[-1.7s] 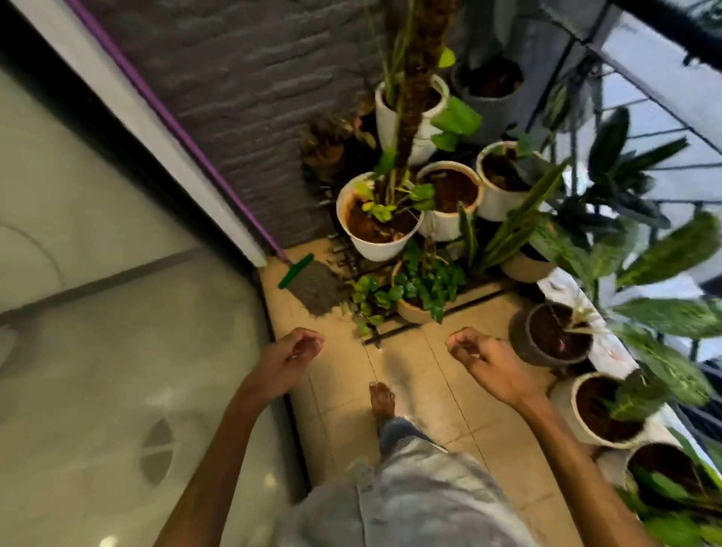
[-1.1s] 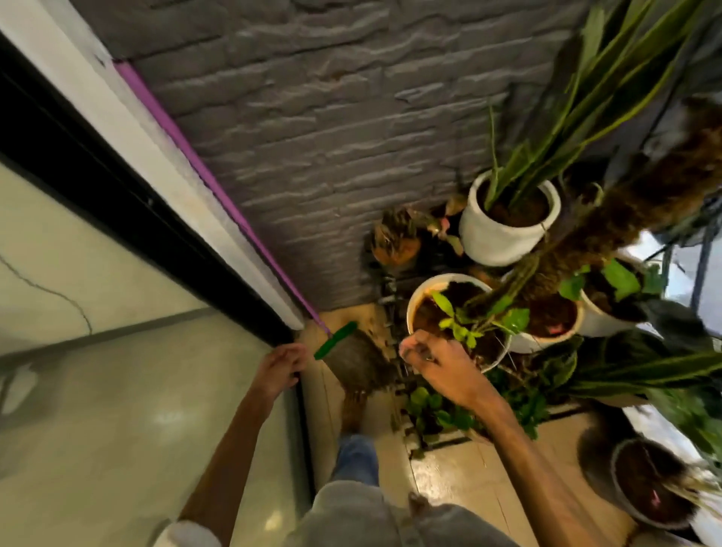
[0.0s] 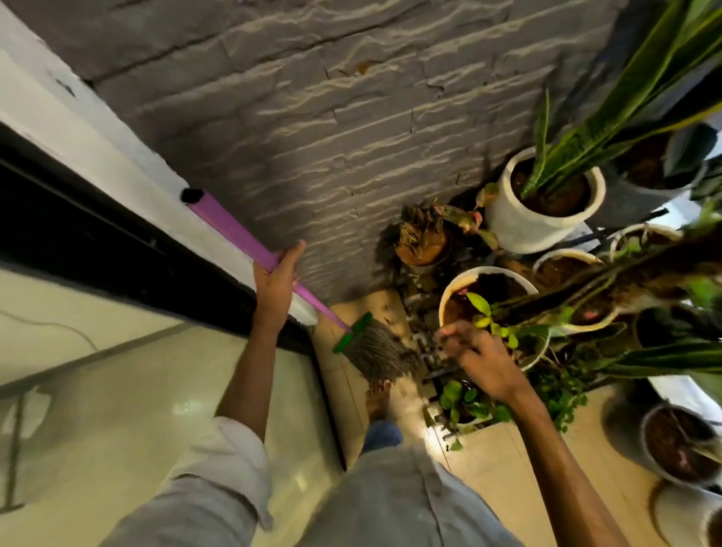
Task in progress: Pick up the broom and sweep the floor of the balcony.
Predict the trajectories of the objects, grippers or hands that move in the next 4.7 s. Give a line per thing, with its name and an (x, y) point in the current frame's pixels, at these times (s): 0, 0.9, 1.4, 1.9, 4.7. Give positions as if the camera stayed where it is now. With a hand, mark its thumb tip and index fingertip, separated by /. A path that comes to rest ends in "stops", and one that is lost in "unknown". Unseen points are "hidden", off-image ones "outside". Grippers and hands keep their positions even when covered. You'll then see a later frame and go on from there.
purple-handled mop with green head: (300, 291) (361, 538) outside outside outside
left hand: (308, 255)/(298, 274) outside outside unknown
right hand: (449, 346)/(439, 347) outside outside outside outside

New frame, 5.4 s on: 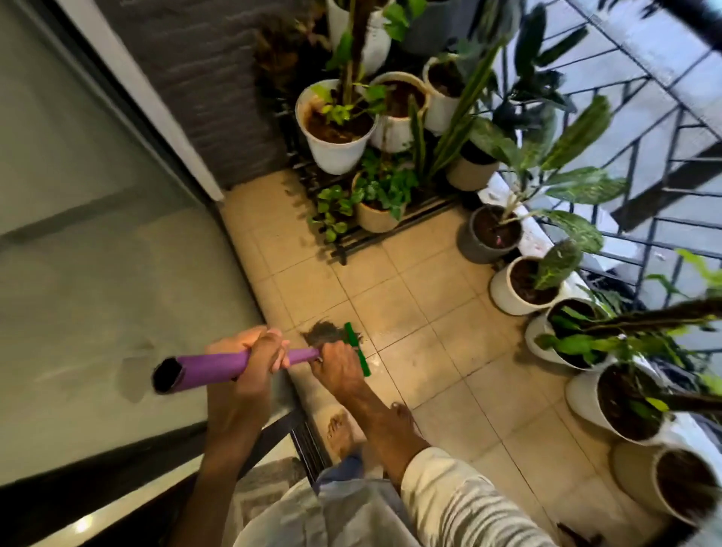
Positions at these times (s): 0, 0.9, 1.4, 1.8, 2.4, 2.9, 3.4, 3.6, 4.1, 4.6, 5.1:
purple-handled mop with green head: (300, 355) (484, 341) (339, 220) (453, 273) (530, 312) (483, 89) (495, 177) (492, 244) (505, 291) (505, 128) (493, 150)
left hand: (281, 328)/(287, 368) (493, 300)/(486, 318) unknown
right hand: (320, 356)/(330, 353) (482, 360)/(487, 364) (358, 234)/(362, 239) (457, 309)/(457, 316) (503, 343)/(504, 352) (457, 136)/(460, 144) (475, 219)/(473, 227) (462, 283)/(459, 287) (468, 316)/(462, 325) (483, 166)/(484, 173) (476, 195)/(477, 205)

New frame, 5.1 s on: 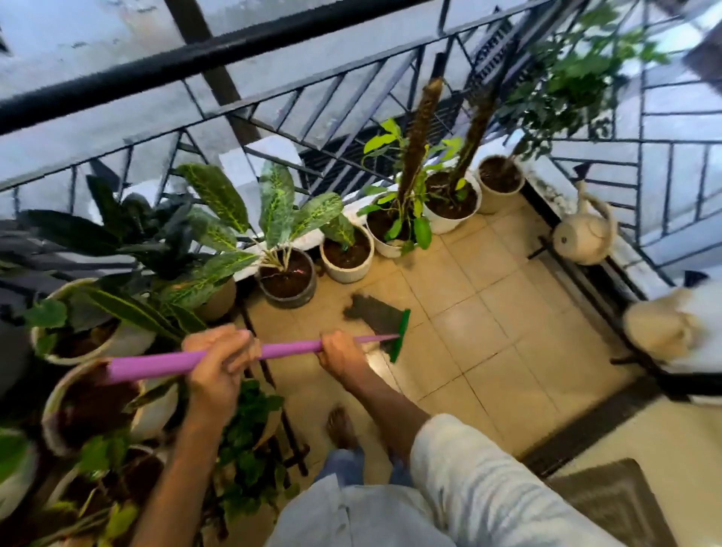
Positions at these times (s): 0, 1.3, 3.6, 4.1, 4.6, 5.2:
purple-handled mop with green head: (297, 347) (299, 333) (421, 408) (537, 240) (601, 169) (589, 168)
left hand: (247, 330)/(229, 366) (215, 319)/(214, 351) unknown
right hand: (319, 347)/(327, 343) (330, 334)/(337, 332) (440, 392)/(436, 383) (525, 243)/(524, 240) (588, 193)/(585, 197) (567, 192)/(567, 194)

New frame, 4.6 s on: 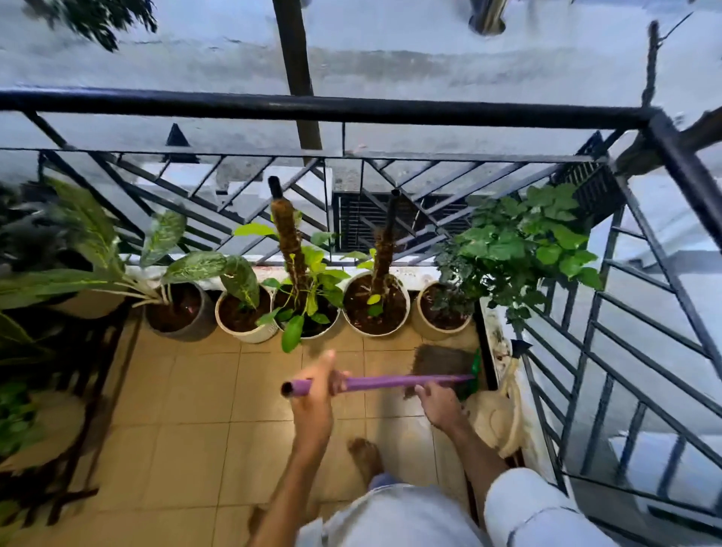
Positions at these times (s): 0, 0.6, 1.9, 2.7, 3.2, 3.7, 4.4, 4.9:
purple-handled mop with green head: (393, 381) (356, 378) outside (277, 378) (351, 350) (374, 340) (379, 330) (325, 314)
left hand: (334, 356)/(339, 390) (299, 346)/(305, 375) outside (211, 361)/(199, 384) (299, 317)/(296, 346) (353, 317)/(344, 336) (343, 305)/(336, 322) (283, 279)/(280, 302)
right hand: (417, 393)/(423, 394) (373, 383)/(379, 384) outside (326, 384)/(330, 384) (368, 354)/(378, 363) (400, 346)/(399, 351) (393, 343)/(398, 344) (342, 329)/(346, 329)

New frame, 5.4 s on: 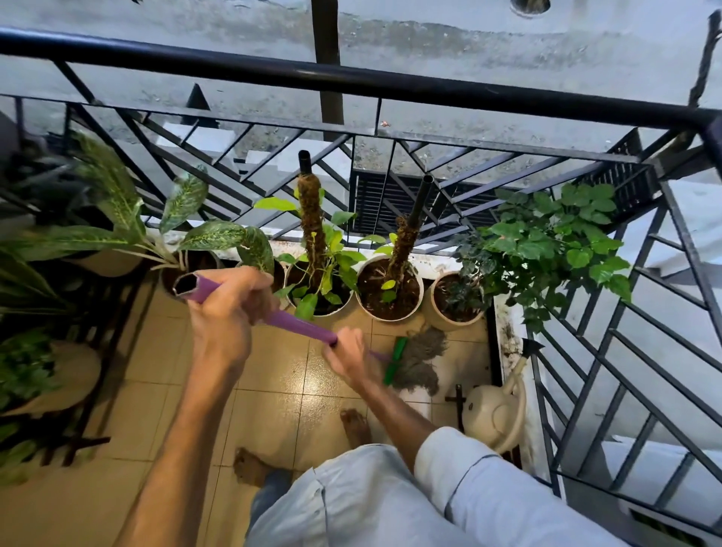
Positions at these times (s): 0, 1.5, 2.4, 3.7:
purple-handled mop with green head: (311, 329) outside outside outside
left hand: (264, 282)/(270, 309) outside outside outside
right hand: (331, 345)/(333, 347) (83, 360)/(93, 351) outside outside

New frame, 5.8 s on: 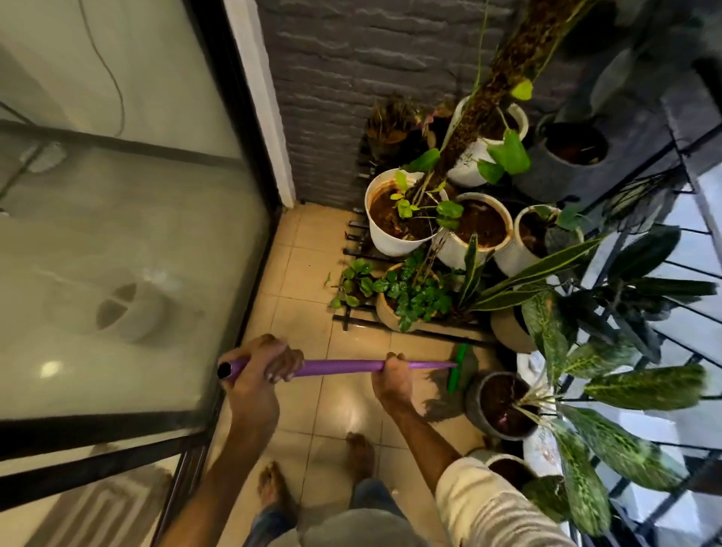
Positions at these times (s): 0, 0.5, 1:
purple-handled mop with green head: (352, 365) (152, 366) (145, 382)
left hand: (288, 350)/(284, 379) outside outside
right hand: (375, 381)/(381, 378) (175, 361)/(178, 375) (214, 389)/(224, 385)

